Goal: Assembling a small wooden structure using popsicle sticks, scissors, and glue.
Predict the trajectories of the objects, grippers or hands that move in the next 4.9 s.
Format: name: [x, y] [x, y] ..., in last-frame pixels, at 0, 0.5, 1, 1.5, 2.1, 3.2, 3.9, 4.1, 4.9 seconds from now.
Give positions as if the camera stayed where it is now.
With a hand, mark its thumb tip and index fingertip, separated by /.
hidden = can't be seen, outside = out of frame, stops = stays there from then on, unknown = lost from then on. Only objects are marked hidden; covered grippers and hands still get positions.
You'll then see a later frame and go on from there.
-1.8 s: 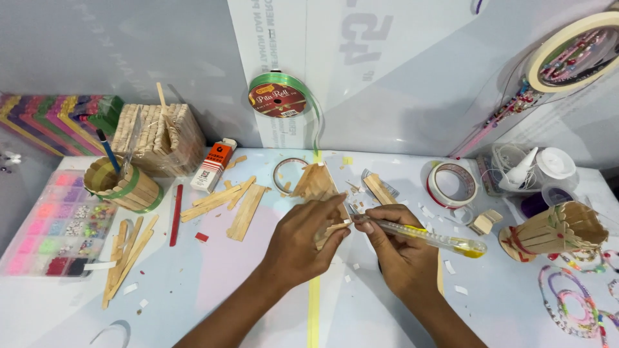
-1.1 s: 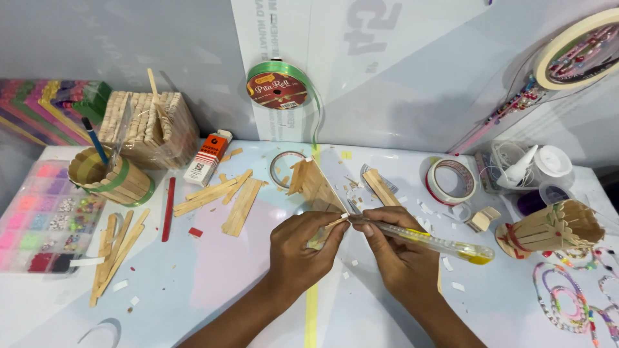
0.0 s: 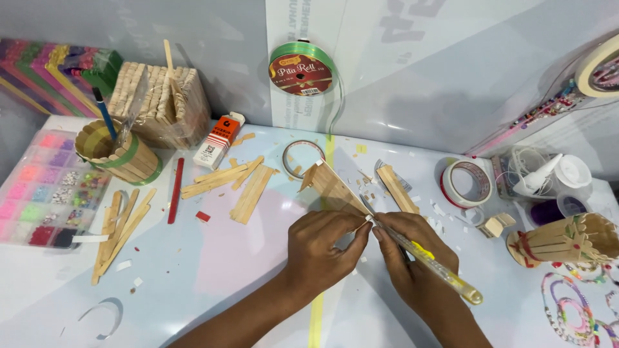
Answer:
clear and yellow utility knife: [426, 257] [417, 268] [423, 264] [408, 272] [421, 271] [410, 271] [421, 269] [415, 269] [426, 262]

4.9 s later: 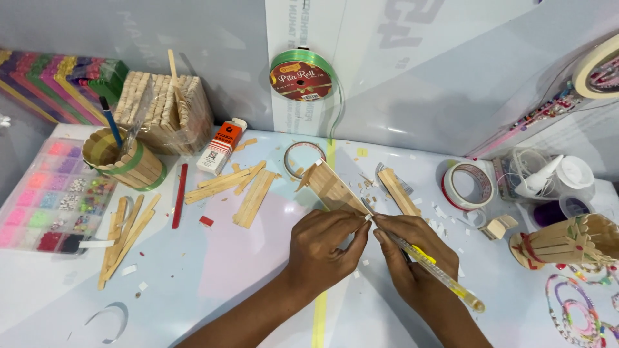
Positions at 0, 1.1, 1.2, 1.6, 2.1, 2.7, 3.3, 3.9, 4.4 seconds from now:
clear and yellow utility knife: [427, 263] [424, 274] [423, 276] [425, 283] [422, 282] [423, 279] [424, 269] [426, 268] [423, 275]

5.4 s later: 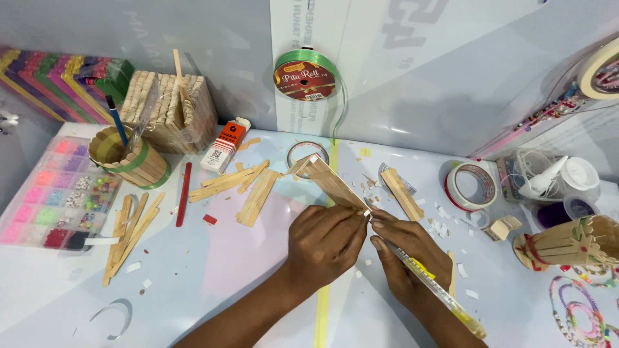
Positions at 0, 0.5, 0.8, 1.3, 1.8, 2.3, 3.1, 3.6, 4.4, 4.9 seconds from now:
clear and yellow utility knife: [427, 277] [439, 270] [447, 236] [381, 239] [365, 237] [368, 246] [483, 242] [470, 233] [438, 271] [432, 281]
popsicle stick structure: [333, 188] [335, 188] [351, 194] [361, 202] [360, 221] [355, 231] [368, 243] [366, 245] stops
left hand: [361, 215]/[362, 220] [368, 215]/[363, 224] [380, 228]/[374, 236] [387, 244]/[389, 242] [345, 196]/[345, 183] [350, 195]/[350, 192] [357, 207]/[357, 204] [357, 208]/[360, 199] [362, 214]/[363, 206] [357, 215]/[365, 207]
right hand: [375, 239]/[375, 228] [403, 224]/[404, 206] [416, 205]/[401, 201] [393, 217]/[385, 218] [397, 235]/[382, 225] [397, 251]/[376, 237] [418, 220]/[396, 219] [401, 220]/[391, 210] [388, 234]/[385, 223] [383, 239]/[378, 229]

